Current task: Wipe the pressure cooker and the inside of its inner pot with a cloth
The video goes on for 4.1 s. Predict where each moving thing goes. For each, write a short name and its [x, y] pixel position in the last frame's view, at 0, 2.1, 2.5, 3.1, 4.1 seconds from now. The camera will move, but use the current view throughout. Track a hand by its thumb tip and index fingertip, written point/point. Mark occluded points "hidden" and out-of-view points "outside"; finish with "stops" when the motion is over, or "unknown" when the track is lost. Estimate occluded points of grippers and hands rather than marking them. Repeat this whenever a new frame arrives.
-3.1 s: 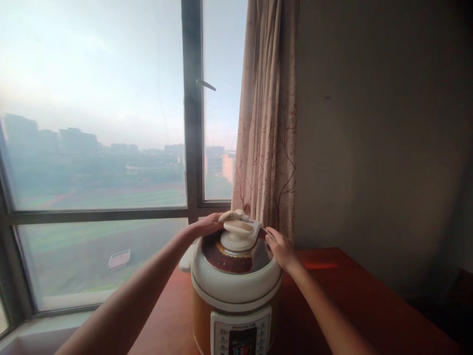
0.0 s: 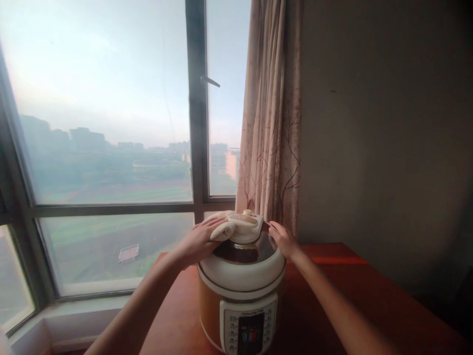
cream patterned cloth: [223, 230] [219, 214] [227, 215] [212, 248] [228, 211]
left hand: [228, 236]/[234, 221] [229, 215]/[229, 213] [231, 225]/[236, 218] [222, 268]/[239, 241] [235, 214]/[234, 212]

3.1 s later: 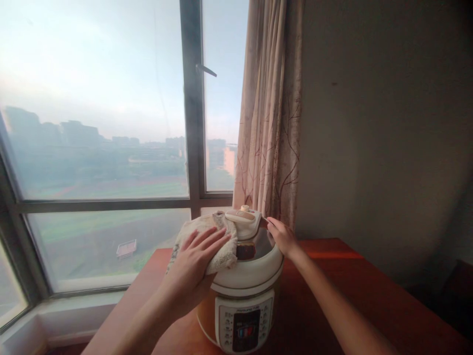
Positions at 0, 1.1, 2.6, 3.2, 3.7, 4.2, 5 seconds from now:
cream patterned cloth: [207, 245] [225, 207] [196, 235] [214, 276] [237, 272] [312, 281] [271, 248]
left hand: [217, 265]/[236, 237] [232, 209]/[230, 208] [199, 246]/[204, 228] [249, 309]/[238, 266] [272, 285]/[263, 250] outside/[347, 290] [191, 244]/[201, 242]
right hand: [269, 224]/[266, 219] [269, 223]/[265, 218] [268, 224]/[264, 218] [272, 219]/[268, 215] [299, 310]/[286, 277] [328, 288]/[317, 260] [262, 266]/[258, 238]

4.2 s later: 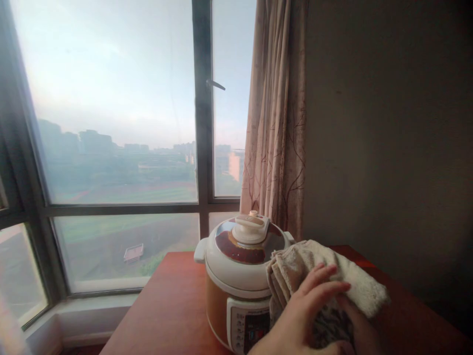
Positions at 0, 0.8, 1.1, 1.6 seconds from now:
cream patterned cloth: [321, 286] [279, 253] [254, 272] [261, 265]
left hand: outside/[356, 294] [202, 247]/[211, 246] [202, 248]/[208, 249] [201, 247]/[207, 249]
right hand: [337, 294]/[326, 266] [271, 271]/[266, 242] [230, 303]/[222, 258] [249, 294]/[240, 252]

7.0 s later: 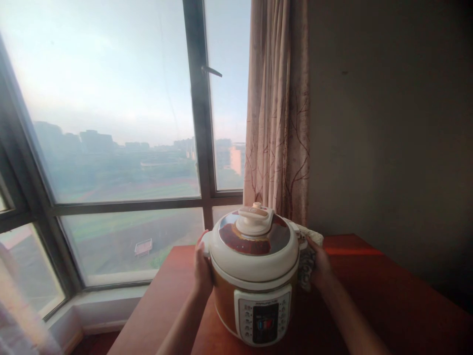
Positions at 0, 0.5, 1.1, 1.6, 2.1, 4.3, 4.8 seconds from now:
cream patterned cloth: [307, 251] [304, 241] [299, 227] [286, 224] [290, 272] hidden [298, 229]

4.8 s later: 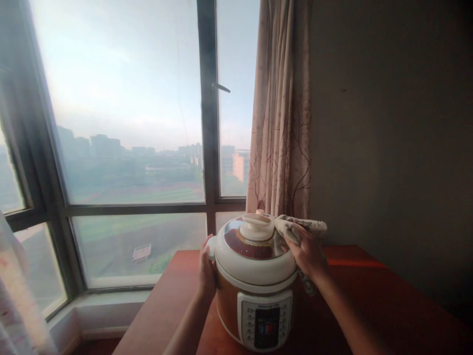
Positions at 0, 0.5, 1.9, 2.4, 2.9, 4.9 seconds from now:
cream patterned cloth: [299, 237] [296, 286] [306, 243] [307, 270] [307, 301] [210, 260]
left hand: [206, 245]/[212, 236] [207, 246]/[211, 237] [207, 245]/[212, 236] [207, 246]/[212, 237] [207, 246]/[212, 236] [229, 280]/[225, 248]
right hand: [285, 234]/[281, 223] [284, 309]/[288, 285] [296, 223]/[291, 232] unknown

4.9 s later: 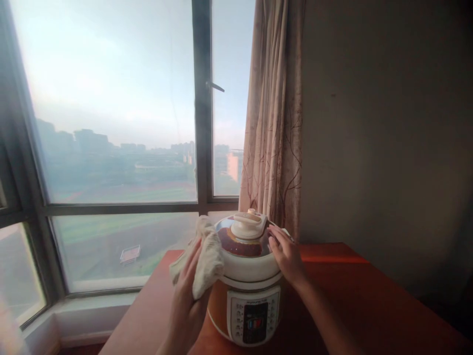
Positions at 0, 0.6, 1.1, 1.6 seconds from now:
cream patterned cloth: [201, 258] [210, 231] [191, 273] [209, 285]
left hand: [220, 278]/[216, 247] [224, 223]/[227, 221] [199, 267]/[200, 264] [217, 292]/[211, 269]

